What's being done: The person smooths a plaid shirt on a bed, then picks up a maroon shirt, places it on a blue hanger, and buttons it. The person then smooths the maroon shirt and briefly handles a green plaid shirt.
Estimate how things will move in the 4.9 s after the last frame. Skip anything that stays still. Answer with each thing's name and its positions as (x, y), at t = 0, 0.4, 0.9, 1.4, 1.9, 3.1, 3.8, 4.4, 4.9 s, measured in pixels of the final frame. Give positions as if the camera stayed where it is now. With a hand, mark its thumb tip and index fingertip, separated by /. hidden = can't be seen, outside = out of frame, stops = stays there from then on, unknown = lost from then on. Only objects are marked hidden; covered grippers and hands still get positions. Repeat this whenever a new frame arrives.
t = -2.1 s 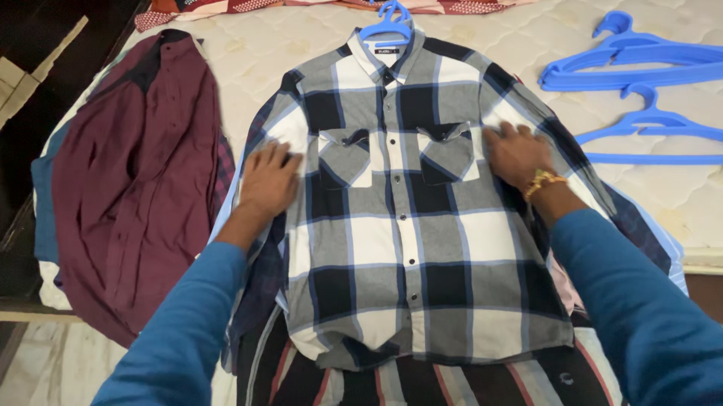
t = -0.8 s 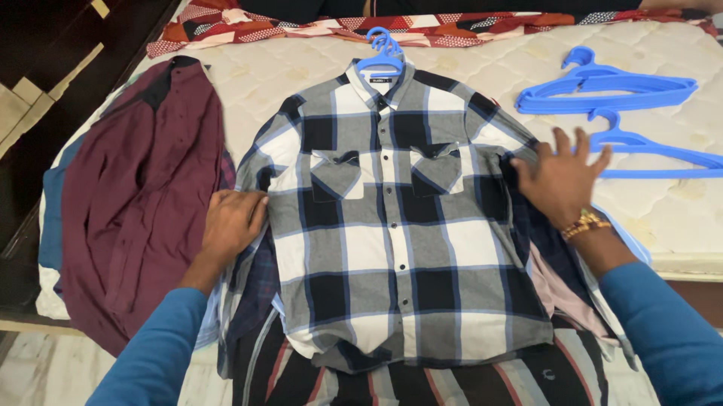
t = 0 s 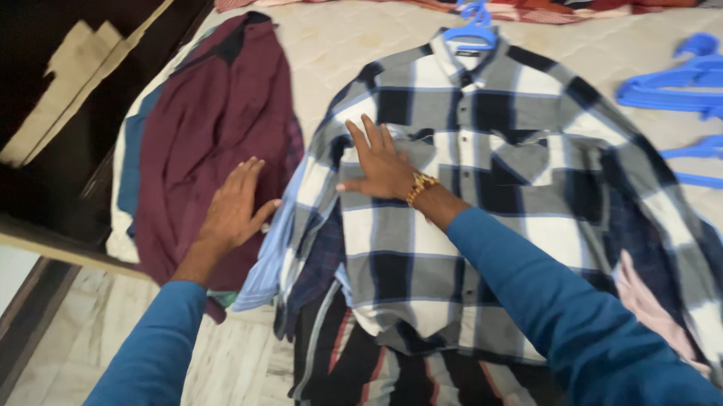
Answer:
maroon shirt: (220, 147) (220, 147) (210, 142) (209, 148) (210, 156) (256, 158) (263, 165) (289, 152) (393, 150)
left hand: (278, 202)/(258, 161) (231, 199)/(216, 167) (216, 184)/(206, 169) (213, 175)/(212, 174) (266, 200)/(254, 193) (296, 179)/(278, 164) (233, 190)/(226, 196) (228, 119)/(229, 114) (301, 69)/(327, 56)
right hand: (337, 191)/(348, 123) (284, 180)/(284, 121) (292, 210)/(266, 176) (269, 161)/(291, 147) (270, 168)/(267, 161) (274, 149)/(268, 149) (288, 115)/(307, 118) (341, 154)/(360, 107) (436, 147)/(485, 79)

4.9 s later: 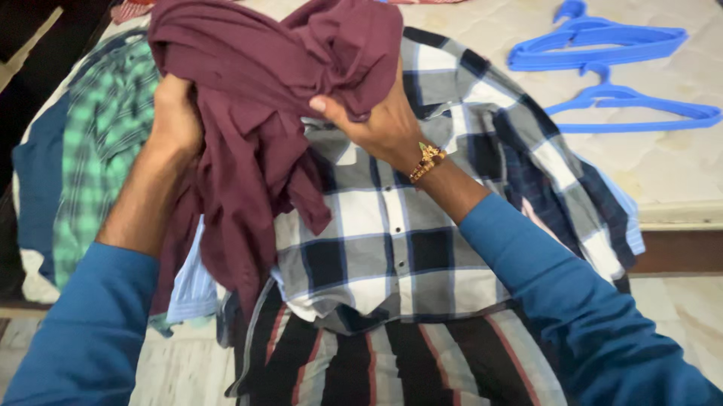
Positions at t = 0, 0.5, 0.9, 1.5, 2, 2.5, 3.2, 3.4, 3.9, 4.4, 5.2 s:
maroon shirt: (260, 107) (380, 141) (381, 221) (385, 222) (380, 206) (427, 170) (394, 206) (396, 210) (397, 195) (393, 217) (383, 206)
left hand: (184, 52)/(215, 41) (337, 36)/(350, 29) (340, 188)/(337, 174) (354, 195)/(347, 162) (350, 156)/(347, 157) (349, 128)/(353, 133) (386, 166)/(372, 157) (399, 172)/(384, 163) (366, 136)/(367, 136) (394, 176)/(375, 145) (354, 138)/(356, 127)
right hand: (313, 108)/(348, 44) outside (429, 177)/(430, 164) (419, 160)/(426, 166) (452, 120)/(462, 114) outside (441, 133)/(453, 104) (444, 136)/(459, 100) (462, 100)/(472, 105) (413, 157)/(410, 136) (425, 148)/(407, 119)

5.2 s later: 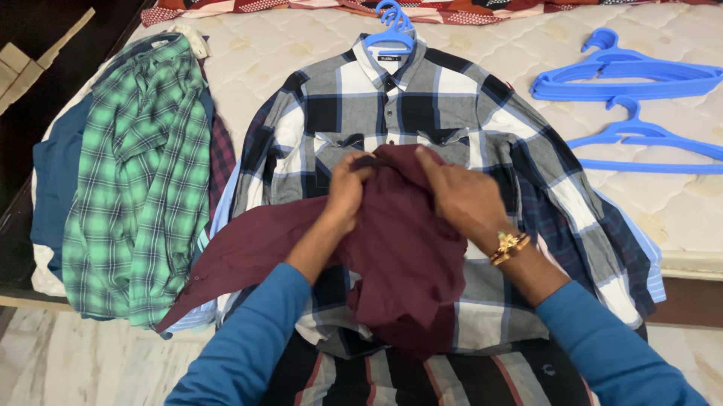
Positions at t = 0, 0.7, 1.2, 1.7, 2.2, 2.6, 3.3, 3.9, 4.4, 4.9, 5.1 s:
maroon shirt: (395, 242) (405, 244) (435, 232) (428, 271) (437, 245) (420, 243) (442, 222) (420, 219) (419, 226) (429, 224) (432, 225)
left hand: (368, 168)/(371, 157) (321, 144)/(325, 152) (313, 82)/(316, 90) (310, 178)/(286, 191) (273, 96)/(286, 106) (299, 124)/(283, 137) (297, 153)/(316, 152) (326, 111)/(312, 96) (330, 176)/(314, 175) (357, 119)/(351, 137) (363, 111)/(360, 130)
right hand: (444, 187)/(427, 156) (499, 198)/(514, 200) (550, 101)/(551, 90) (536, 181)/(547, 183) (599, 85)/(587, 100) (505, 110)/(517, 107) (617, 1)/outside (457, 109)/(480, 79) (417, 168)/(417, 137) (361, 184)/(371, 162) (380, 171)/(386, 162)

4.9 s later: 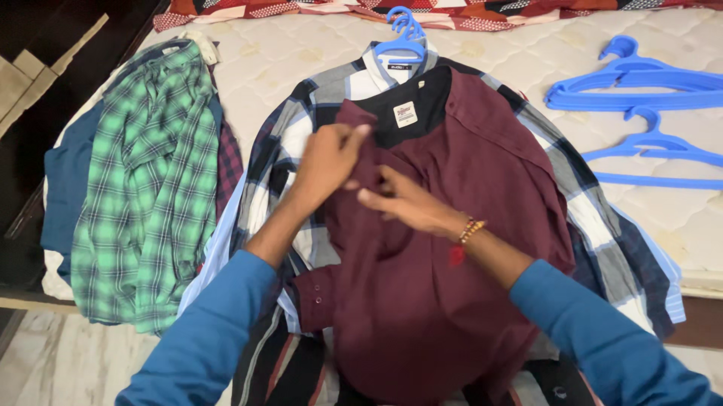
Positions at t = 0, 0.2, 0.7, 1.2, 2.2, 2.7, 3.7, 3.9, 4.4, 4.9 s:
maroon shirt: (435, 237) (438, 239) (446, 231) (447, 228) (438, 215) (454, 208) (436, 213) (434, 199) (425, 191) (415, 196)
left hand: (361, 128)/(355, 145) (367, 120)/(365, 138) (366, 237)/(352, 240) (342, 203)/(341, 207) (272, 206)/(308, 224) (234, 288)/(219, 306) (319, 133)/(318, 125) (283, 99)/(282, 89) (291, 55)/(256, 27) (350, 209)/(336, 212)
right hand: (365, 194)/(375, 170) (384, 181)/(392, 170) (519, 147)/(529, 143) (408, 216)/(415, 181) (357, 194)/(348, 185) (362, 274)/(363, 270) (519, 103)/(527, 102) (559, 67)/(550, 75) (538, 74)/(547, 63) (437, 197)/(434, 177)

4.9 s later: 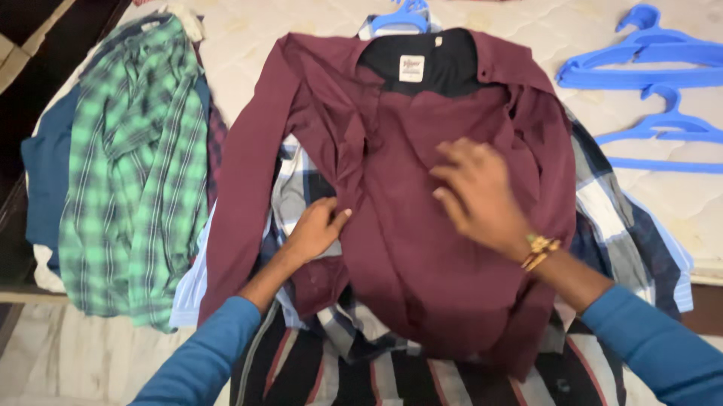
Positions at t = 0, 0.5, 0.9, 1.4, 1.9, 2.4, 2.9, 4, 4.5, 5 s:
maroon shirt: (418, 192) (412, 193) (415, 194) (415, 194) (408, 184) (400, 186) (380, 185) (354, 174) (368, 176) (387, 182)
left hand: (349, 207)/(334, 210) (385, 192)/(360, 202) (312, 165)/(296, 167) (406, 195)/(393, 191) (455, 186)/(449, 185) (464, 188)/(443, 193) (375, 150)/(386, 156) (315, 125)/(335, 133) (357, 130)/(375, 137) (485, 174)/(476, 184)
right hand: (442, 196)/(439, 174) (363, 249)/(376, 216) (457, 197)/(458, 189) (544, 192)/(555, 206) (482, 213)/(481, 202) (478, 236)/(491, 234) (460, 210)/(469, 206) (577, 119)/(584, 122) (624, 172)/(662, 166) (504, 175)/(482, 191)

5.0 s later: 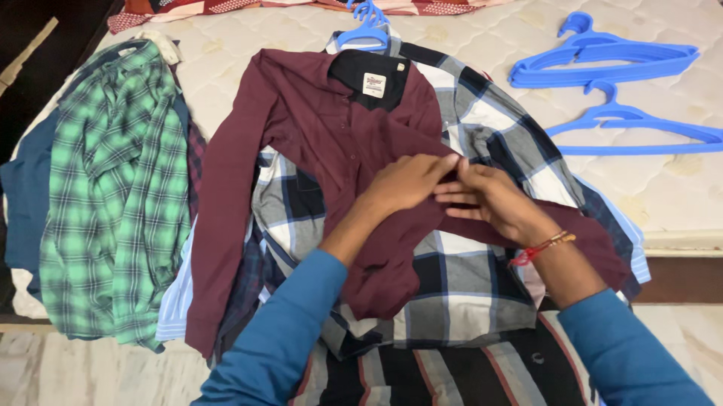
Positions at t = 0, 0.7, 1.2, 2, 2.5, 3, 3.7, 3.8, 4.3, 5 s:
maroon shirt: (361, 175) (358, 180) (372, 198) (394, 204) (405, 199) (402, 199) (408, 199) (407, 199) (390, 196) (395, 190)
left hand: (447, 161)/(442, 173) (308, 189)/(306, 196) (181, 198)/(202, 179) (338, 183)/(334, 172) (353, 189)/(339, 150) (352, 190)/(336, 155) (348, 191)/(335, 165) (361, 187)/(354, 162) (468, 143)/(465, 132) (385, 126)/(397, 110)
right hand: (463, 161)/(447, 178) (459, 222)/(450, 209) (608, 181)/(588, 174) (472, 163)/(468, 139) (486, 100)/(483, 95) (490, 141)/(493, 135) (548, 149)/(579, 136) (556, 140)/(581, 136) (491, 187)/(491, 172) (547, 185)/(549, 186)

